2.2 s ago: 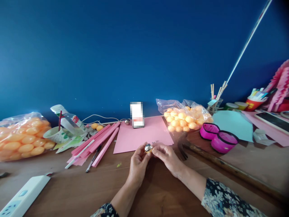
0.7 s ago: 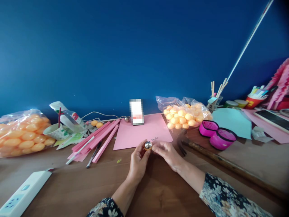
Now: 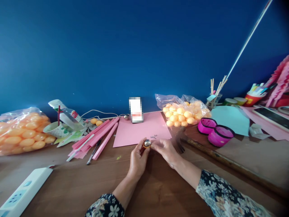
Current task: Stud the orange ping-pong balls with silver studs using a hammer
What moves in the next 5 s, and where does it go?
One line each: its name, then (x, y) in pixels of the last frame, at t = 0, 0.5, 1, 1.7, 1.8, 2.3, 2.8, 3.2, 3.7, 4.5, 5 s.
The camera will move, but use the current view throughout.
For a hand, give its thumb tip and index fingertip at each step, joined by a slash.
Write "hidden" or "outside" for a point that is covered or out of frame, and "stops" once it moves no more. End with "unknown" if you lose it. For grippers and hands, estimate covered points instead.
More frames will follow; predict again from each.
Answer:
right hand: (151, 145)/(151, 145) (151, 145)/(151, 144) (152, 142)/(153, 140) (152, 149)/(148, 138) (151, 149)/(148, 139) (151, 146)/(149, 139) (151, 149)/(148, 139) (151, 149)/(146, 140) (151, 147)/(148, 139) (151, 148)/(148, 141) (152, 148)/(150, 142)

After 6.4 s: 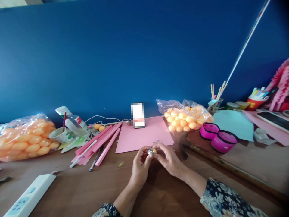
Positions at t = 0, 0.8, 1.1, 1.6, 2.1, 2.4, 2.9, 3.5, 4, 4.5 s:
left hand: (152, 154)/(151, 148) (149, 152)/(150, 147) (148, 152)/(148, 145) (148, 151)/(149, 144) (148, 151)/(146, 142) (150, 152)/(148, 143) (148, 151)/(147, 144) (148, 151)/(146, 143) (151, 152)/(149, 146) (153, 154)/(150, 147)
right hand: (153, 155)/(152, 149) (154, 152)/(152, 147) (154, 152)/(152, 143) (153, 155)/(152, 144) (154, 153)/(151, 144) (154, 153)/(152, 147) (161, 150)/(156, 151) (162, 151)/(157, 150) (160, 149)/(158, 147) (157, 152)/(152, 146)

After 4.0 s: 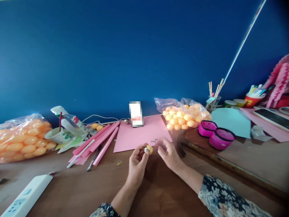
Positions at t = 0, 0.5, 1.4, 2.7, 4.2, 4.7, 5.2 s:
orange ping-pong ball with silver studs: (149, 150) (149, 150) (149, 152) (147, 151) hidden (141, 166) (140, 166)
right hand: (158, 148)/(156, 146) (155, 150)/(150, 145) (153, 150)/(151, 147) (150, 154)/(149, 146) unknown

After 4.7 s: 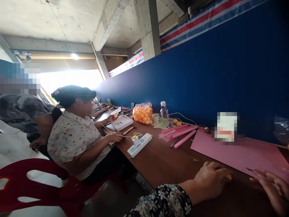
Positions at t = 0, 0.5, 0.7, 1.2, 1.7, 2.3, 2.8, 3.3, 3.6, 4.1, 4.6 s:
orange ping-pong ball with silver studs: (228, 177) (227, 176) (225, 175) (219, 167) (228, 172) (238, 178) (235, 175) (243, 171) (243, 167) (240, 169) (241, 168)
left hand: (232, 178)/(235, 171) (230, 180)/(234, 169) (236, 185)/(232, 169) (221, 173)/(223, 161) (225, 177)/(232, 168) (222, 175)/(234, 173) (227, 177)/(232, 172) (226, 172)/(229, 166) (247, 176)/(241, 161) (242, 172)/(240, 163) (242, 171)/(240, 163)

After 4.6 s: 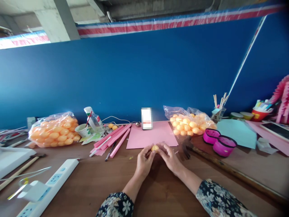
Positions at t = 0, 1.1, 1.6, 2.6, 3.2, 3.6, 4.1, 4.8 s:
left hand: (155, 151)/(154, 145) (156, 154)/(157, 148) (158, 154)/(157, 150) (155, 151)/(151, 143) (151, 147)/(152, 141) (155, 151)/(151, 143) (154, 150)/(155, 144) (155, 150)/(156, 147)
right hand: (158, 149)/(156, 145) (159, 150)/(154, 146) (158, 149)/(153, 148) (164, 142)/(162, 144) (165, 138)/(163, 138) (163, 145)/(161, 144) (161, 150)/(161, 152) (161, 151)/(161, 153)

